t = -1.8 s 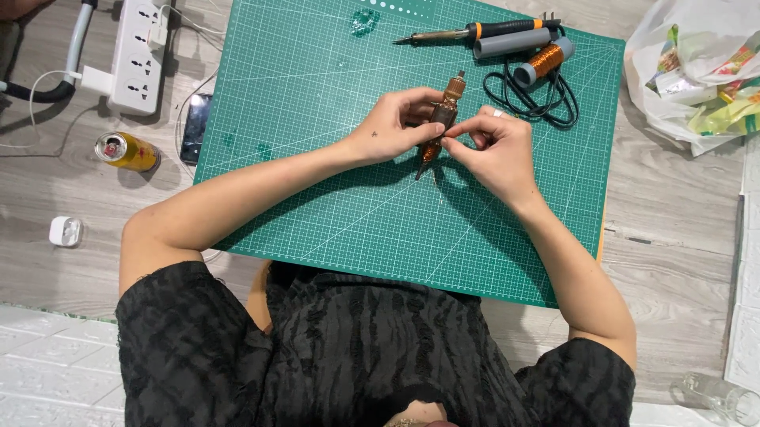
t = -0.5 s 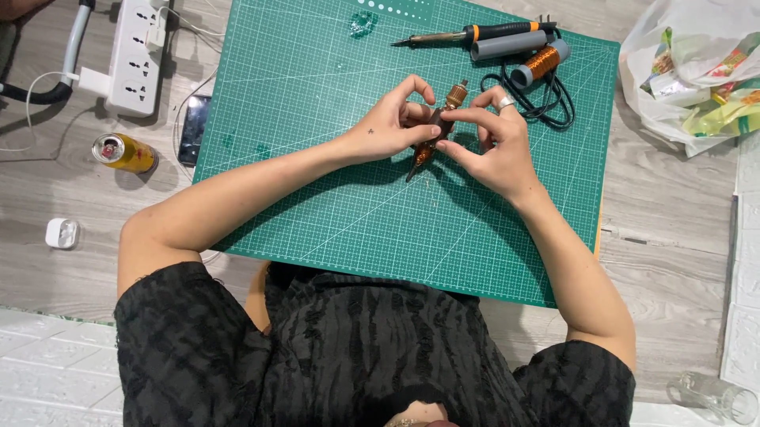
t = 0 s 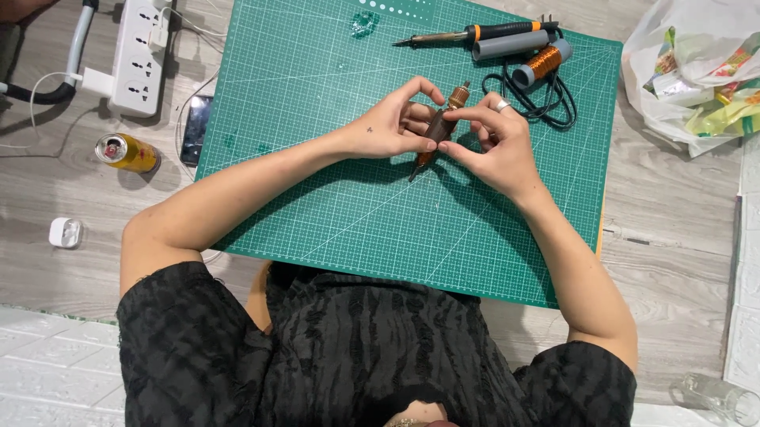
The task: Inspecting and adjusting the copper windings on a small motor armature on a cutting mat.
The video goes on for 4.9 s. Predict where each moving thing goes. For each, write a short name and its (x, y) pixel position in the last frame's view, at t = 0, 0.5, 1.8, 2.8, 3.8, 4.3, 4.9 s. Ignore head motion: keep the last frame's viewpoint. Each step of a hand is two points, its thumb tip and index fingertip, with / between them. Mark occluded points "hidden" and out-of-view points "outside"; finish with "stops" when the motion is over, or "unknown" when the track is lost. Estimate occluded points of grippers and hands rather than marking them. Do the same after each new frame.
right hand: (442, 148)/(446, 120) (449, 137)/(450, 120) (461, 123)/(459, 125) (450, 139)/(450, 140) (452, 135)/(454, 133) (453, 135)/(454, 133) (457, 139)/(457, 139)

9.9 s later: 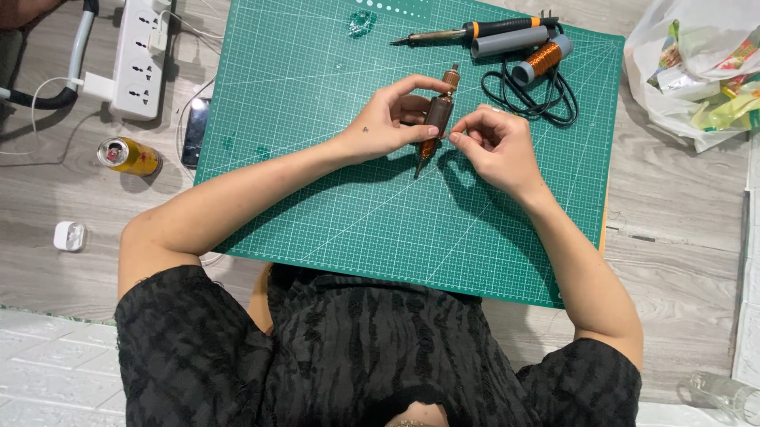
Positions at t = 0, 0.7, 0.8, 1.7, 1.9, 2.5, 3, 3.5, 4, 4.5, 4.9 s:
left hand: (432, 135)/(448, 91) (429, 132)/(446, 91) (429, 132)/(446, 92) (429, 129)/(442, 96) (430, 125)/(442, 91) (432, 120)/(440, 85) (433, 114)/(437, 88) (434, 116)/(439, 88) (430, 114)/(421, 78) (427, 113)/(414, 82) (427, 112)/(413, 85)
right hand: (455, 138)/(455, 139) (454, 140)/(454, 140) (455, 139)/(454, 140) (451, 141)/(452, 141) (451, 144)/(449, 143) (451, 137)/(450, 137) (449, 138)/(449, 136) (449, 140)/(449, 138) (448, 140)/(448, 138) (444, 145)/(442, 141) (438, 147)/(437, 145)

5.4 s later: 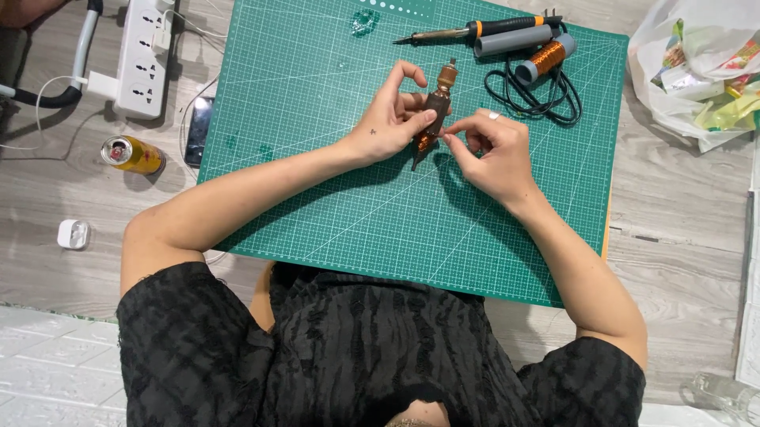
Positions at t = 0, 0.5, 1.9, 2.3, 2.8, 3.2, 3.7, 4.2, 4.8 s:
left hand: (430, 117)/(422, 85) (435, 125)/(427, 93) (428, 106)/(414, 81) (429, 109)/(415, 84) (429, 110)/(415, 85) (432, 112)/(418, 85) (433, 119)/(422, 89) (437, 124)/(430, 92) (432, 107)/(425, 69)
right hand: (449, 138)/(450, 136) (458, 126)/(459, 123) (454, 143)/(438, 134) (444, 137)/(439, 133) (447, 137)/(435, 132) (460, 137)/(442, 128) (464, 127)/(458, 120) (458, 124)/(460, 117) (484, 104)/(482, 107)

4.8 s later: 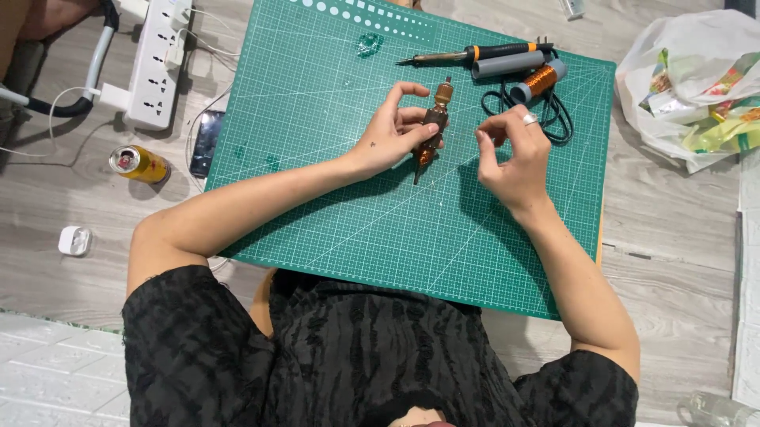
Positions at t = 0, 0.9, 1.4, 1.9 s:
left hand: (432, 128)/(427, 93) (438, 134)/(443, 108) (432, 122)/(444, 107) (436, 132)/(448, 113)
right hand: (481, 125)/(480, 129) (459, 134)/(456, 137) (462, 136)/(455, 138) (451, 150)/(452, 144)

